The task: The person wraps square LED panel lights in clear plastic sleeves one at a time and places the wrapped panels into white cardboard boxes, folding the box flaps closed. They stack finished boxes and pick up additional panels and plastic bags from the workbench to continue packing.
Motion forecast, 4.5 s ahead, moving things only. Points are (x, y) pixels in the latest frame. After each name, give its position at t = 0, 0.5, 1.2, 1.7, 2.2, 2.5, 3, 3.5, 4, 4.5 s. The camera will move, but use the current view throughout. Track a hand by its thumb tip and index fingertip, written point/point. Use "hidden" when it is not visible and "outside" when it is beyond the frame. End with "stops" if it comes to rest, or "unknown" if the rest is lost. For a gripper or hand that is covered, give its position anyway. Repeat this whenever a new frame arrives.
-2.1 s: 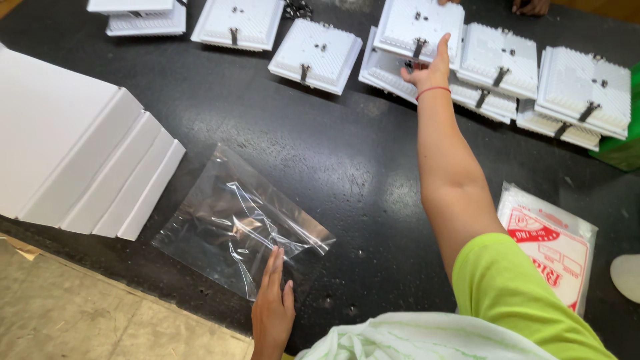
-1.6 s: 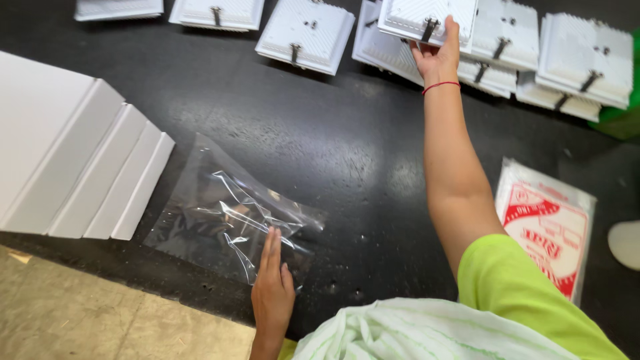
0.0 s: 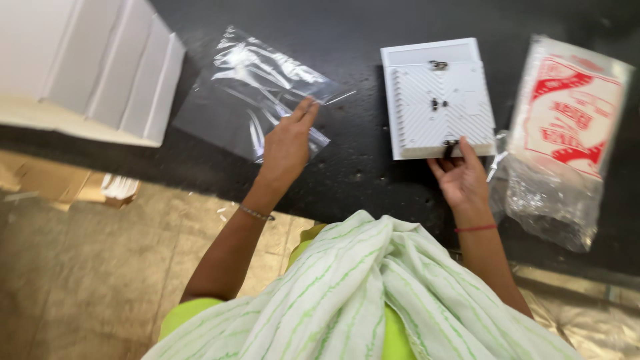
white square LED panel light: (440, 108) (431, 113) (369, 172) (356, 179) (337, 153) (313, 137) (277, 115) (278, 99) (323, 181) (306, 182)
white square LED panel light: (431, 56) (433, 87) stops
clear plastic sleeve: (258, 98) (264, 107) (270, 109) (264, 125) (289, 133) (280, 127) (280, 124) (280, 114) (327, 154) (315, 159)
left hand: (298, 134)/(315, 102) (307, 146)/(326, 112) (312, 157)/(332, 119) (310, 172)/(339, 136) (335, 191)/(370, 153) (331, 185)/(367, 147) (262, 174)/(249, 116) (274, 126)/(265, 104) (301, 148)/(300, 147) (301, 117)/(294, 111)
right hand: (462, 142)/(458, 137) (453, 142)/(449, 138) (412, 179)/(401, 166) (396, 176)/(387, 166) (381, 156)/(372, 154) (369, 145)/(358, 146) (336, 130)/(329, 125) (382, 89)/(372, 73) (381, 128)/(365, 133) (345, 144)/(342, 145)

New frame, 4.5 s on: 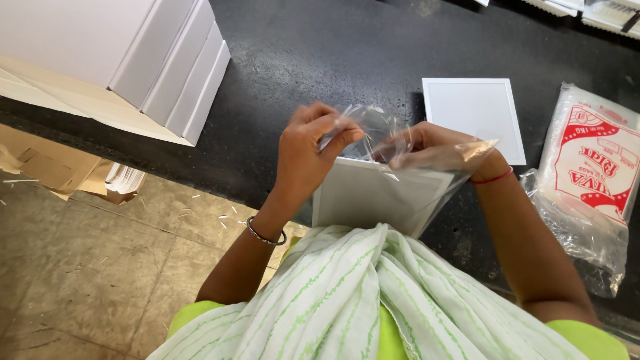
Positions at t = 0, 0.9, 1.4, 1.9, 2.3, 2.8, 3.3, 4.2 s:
white square LED panel light: (378, 196) (381, 206) (379, 208) (385, 204) (387, 201) (350, 120) (323, 83) (323, 83)
clear plastic sleeve: (390, 175) (395, 197) (383, 192) (388, 197) (390, 195) (349, 117) (323, 84) (323, 84)
clear plastic sleeve: (530, 190) (530, 190) (530, 190) (530, 190) (530, 190) (530, 190) (530, 190) (533, 229)
left hand: (359, 133)/(353, 126) (384, 163)/(380, 150) (465, 213)/(504, 173) (390, 163)/(395, 161) (368, 166)/(379, 163) (299, 151)/(288, 121) (380, 196)/(385, 163) (479, 258)/(497, 245)
right hand: (390, 163)/(383, 165) (388, 158)/(377, 166) (405, 156)/(397, 158) (393, 155)/(380, 162) (390, 162)/(381, 169) (389, 109)/(382, 112) (392, 196)/(385, 189) outside/(563, 244)

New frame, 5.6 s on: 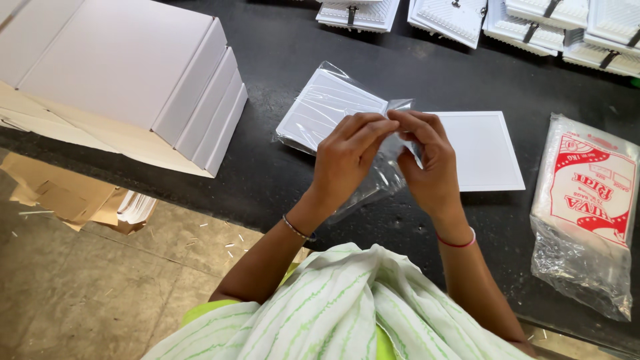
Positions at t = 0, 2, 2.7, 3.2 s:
white square LED panel light: (472, 151) (472, 151) (466, 150) (525, 134)
clear plastic sleeve: (378, 170) (387, 66) (348, 105) (345, 111)
left hand: (386, 136)/(393, 118) (310, 101)/(345, 54) (357, 147)/(369, 122) (363, 152)/(390, 116)
right hand: (398, 151)/(395, 113) (480, 70)/(467, 37) (425, 171)/(439, 146) (599, 130)/(587, 129)

